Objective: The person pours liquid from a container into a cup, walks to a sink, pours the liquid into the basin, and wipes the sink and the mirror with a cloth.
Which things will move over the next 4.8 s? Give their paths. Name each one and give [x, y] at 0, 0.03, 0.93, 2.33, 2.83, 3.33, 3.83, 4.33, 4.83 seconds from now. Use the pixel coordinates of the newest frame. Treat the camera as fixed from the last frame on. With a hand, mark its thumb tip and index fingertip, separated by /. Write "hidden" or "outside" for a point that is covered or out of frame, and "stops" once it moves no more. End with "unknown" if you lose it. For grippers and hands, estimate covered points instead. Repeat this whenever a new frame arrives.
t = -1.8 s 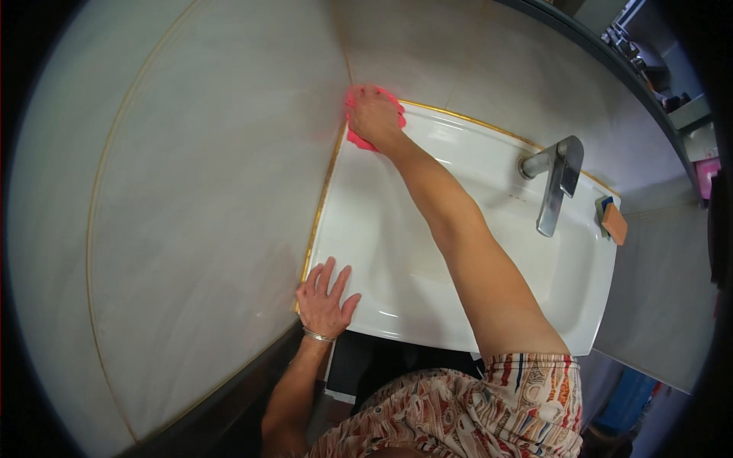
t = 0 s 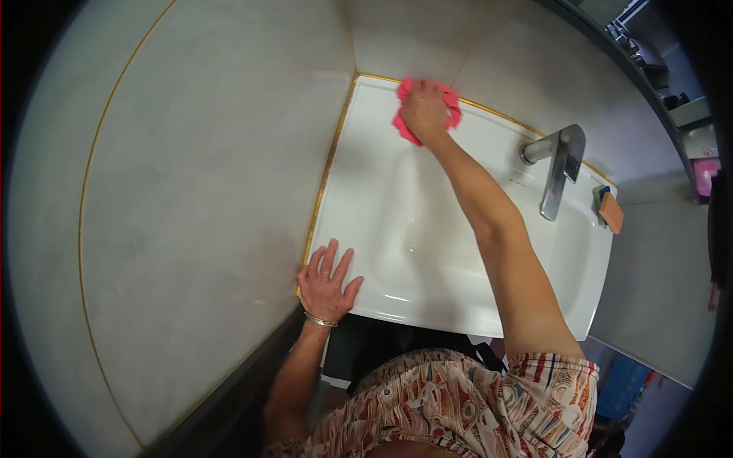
pink cleaning cloth: [427, 110] [414, 108] [334, 229] [325, 272] [398, 292] [494, 310] [345, 258] [470, 314] [544, 318]
left hand: [357, 277]/[349, 251] [359, 277]/[350, 251] [359, 277]/[320, 246] [313, 299]/[307, 278] [348, 261]/[341, 240] [356, 260]/[346, 233] [326, 253]/[323, 236] [377, 305]/[380, 276] [363, 306]/[361, 274]
right hand: [416, 103]/[421, 91] [400, 99]/[404, 86] [326, 249]/[316, 242] [309, 290]/[304, 268] [409, 304]/[404, 275] [491, 328]/[493, 303] [329, 296]/[328, 279] [472, 324]/[471, 306] [544, 335]/[548, 313]

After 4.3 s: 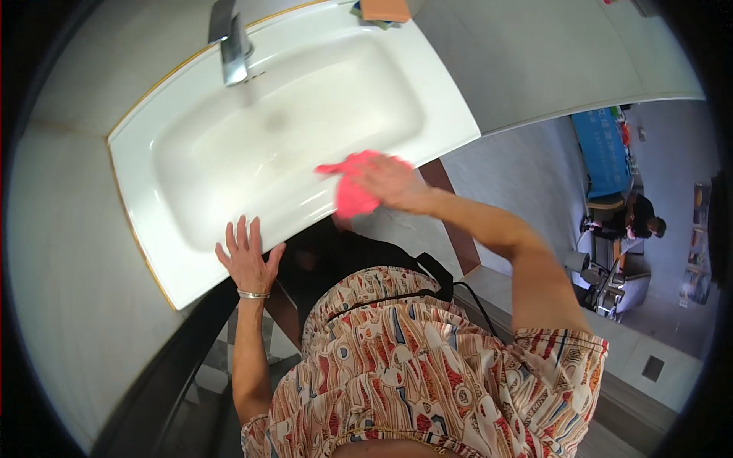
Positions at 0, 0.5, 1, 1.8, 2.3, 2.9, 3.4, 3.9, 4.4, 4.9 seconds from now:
pink cleaning cloth: [361, 183] [453, 134] [352, 190] [176, 248] [144, 205] [102, 245] [41, 334] [138, 122] [33, 158] [75, 170]
left hand: [279, 244]/[256, 219] [270, 255]/[243, 231] [272, 249]/[244, 226] [213, 296]/[179, 288] [207, 247]/[175, 237] [218, 243]/[188, 230] [216, 236]/[191, 227] [222, 228]/[192, 213] [223, 237]/[194, 225] [217, 238]/[189, 226]
right hand: [373, 190]/[354, 175] [468, 149]/[450, 128] [354, 211]/[331, 188] [189, 258]/[167, 266] [145, 205]/[126, 208] [104, 268]/[86, 241] unknown

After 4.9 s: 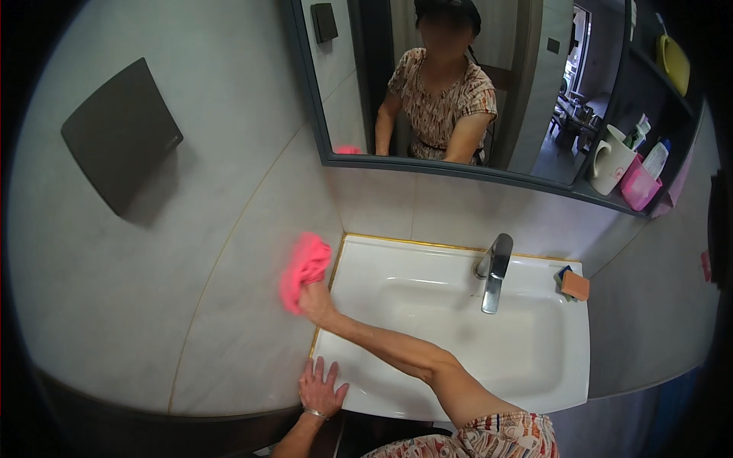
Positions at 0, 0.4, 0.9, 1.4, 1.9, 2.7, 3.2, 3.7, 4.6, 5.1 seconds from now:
pink cleaning cloth: [306, 270] [321, 197] [316, 245] [248, 104] [294, 85] [323, 206] [343, 205] [352, 246] [345, 266] [350, 188]
right hand: [301, 286]/[299, 270] [310, 215]/[312, 199] [309, 265]/[304, 256] [243, 110]/[255, 67] [266, 103]/[267, 85] [305, 217]/[309, 193] [322, 215]/[324, 194] [347, 247]/[344, 242] [341, 258]/[339, 250] [342, 200]/[333, 176]

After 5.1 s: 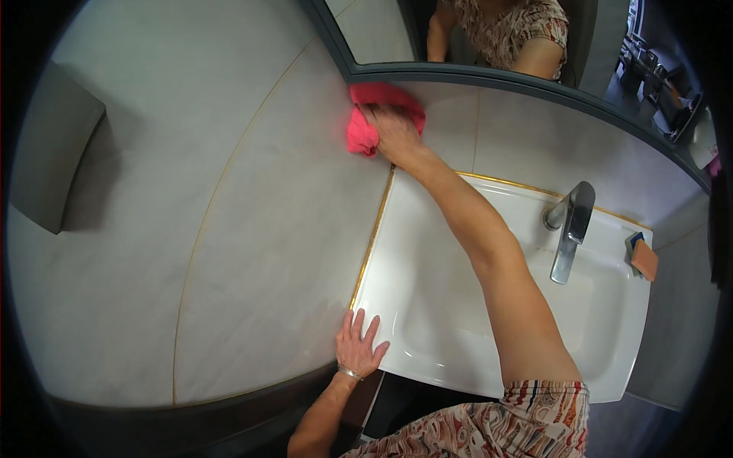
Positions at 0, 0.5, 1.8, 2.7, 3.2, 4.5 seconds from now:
pink cleaning cloth: [381, 117] [389, 160] [394, 203] [446, 207] [405, 196] [405, 194]
right hand: [374, 132]/[359, 104] [394, 164]/[379, 140] [390, 204]/[387, 179] [448, 198]/[444, 178] [405, 190]/[399, 173] [398, 193]/[392, 168]

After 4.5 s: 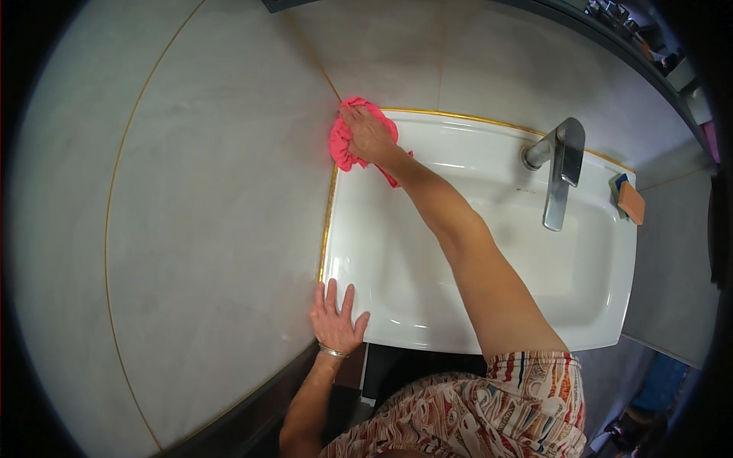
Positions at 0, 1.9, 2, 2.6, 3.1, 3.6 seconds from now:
pink cleaning cloth: [362, 137] [359, 150] [359, 153] [357, 172] [357, 153] [346, 235]
right hand: [354, 137]/[345, 111] [347, 141]/[341, 124] [347, 143]/[341, 127] [350, 162]/[342, 145] [348, 137]/[339, 112] [340, 233]/[324, 205]

